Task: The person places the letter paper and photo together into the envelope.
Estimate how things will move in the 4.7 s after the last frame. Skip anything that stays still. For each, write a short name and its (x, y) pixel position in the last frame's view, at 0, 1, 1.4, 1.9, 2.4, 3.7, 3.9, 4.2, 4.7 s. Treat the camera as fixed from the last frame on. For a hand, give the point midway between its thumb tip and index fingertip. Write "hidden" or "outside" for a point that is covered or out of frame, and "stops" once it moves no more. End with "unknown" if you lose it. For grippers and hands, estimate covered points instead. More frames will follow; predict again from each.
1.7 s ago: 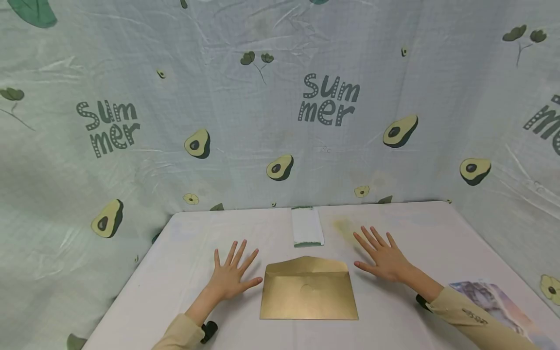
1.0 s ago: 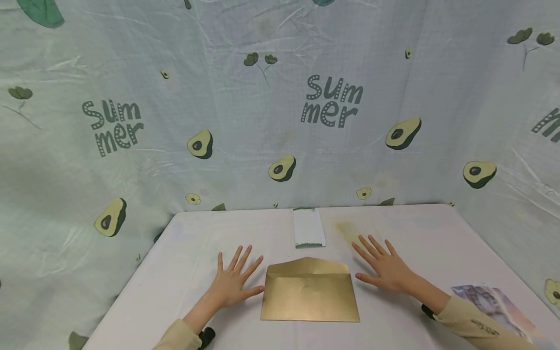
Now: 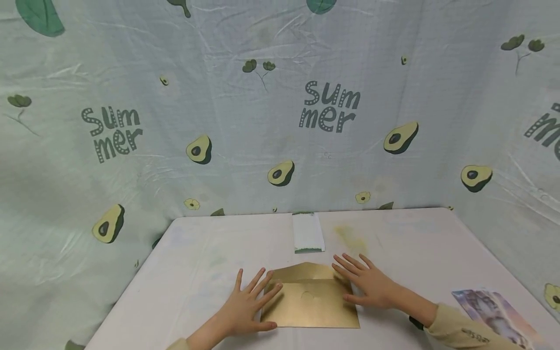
right hand: (333, 281) (330, 300) (329, 300) (330, 299) (330, 299) (430, 295) (446, 299) (459, 305) (470, 308)

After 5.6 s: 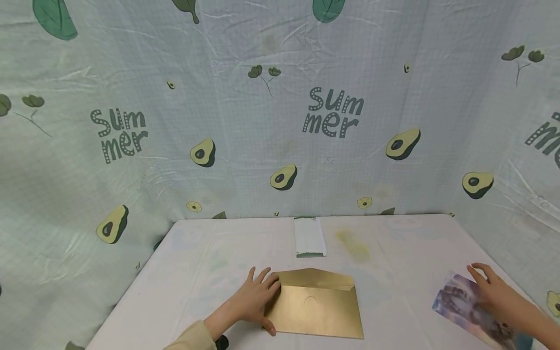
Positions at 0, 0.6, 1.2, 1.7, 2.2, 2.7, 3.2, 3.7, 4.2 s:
pastel cat photo: (479, 312) (414, 259) (367, 236) (344, 227) (322, 244) (319, 262) (324, 274) (316, 278) (315, 280)
right hand: (453, 281) (411, 244) (374, 225) (357, 228) (340, 245) (335, 253) (336, 258) (330, 266) (327, 272)

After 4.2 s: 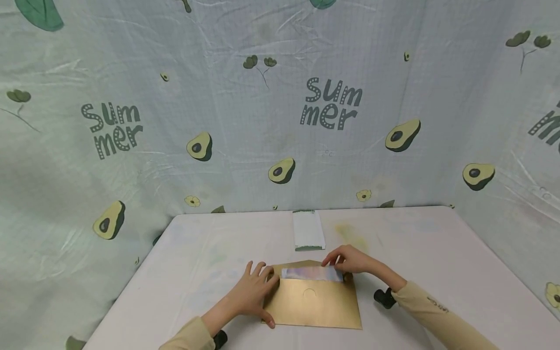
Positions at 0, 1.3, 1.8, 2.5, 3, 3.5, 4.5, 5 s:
right hand: (326, 266) (322, 277) (320, 279) (309, 274) (306, 273) (308, 270) (318, 227) (314, 232)

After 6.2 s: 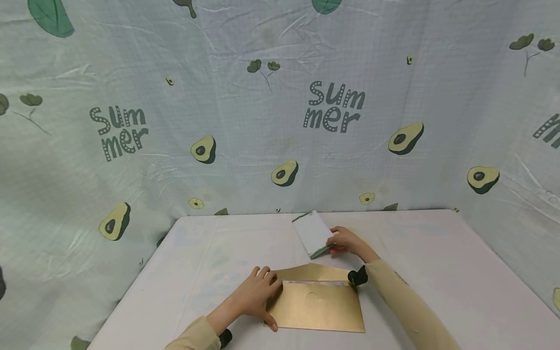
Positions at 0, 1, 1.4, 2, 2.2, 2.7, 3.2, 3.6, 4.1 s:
white letter paper with green edges: (314, 234) (322, 243) (337, 253) (357, 254) (362, 253) (350, 263) (324, 269) (310, 271) (311, 274)
right hand: (324, 238) (347, 234) (358, 234) (377, 233) (382, 232) (367, 244) (342, 249) (330, 258) (330, 263)

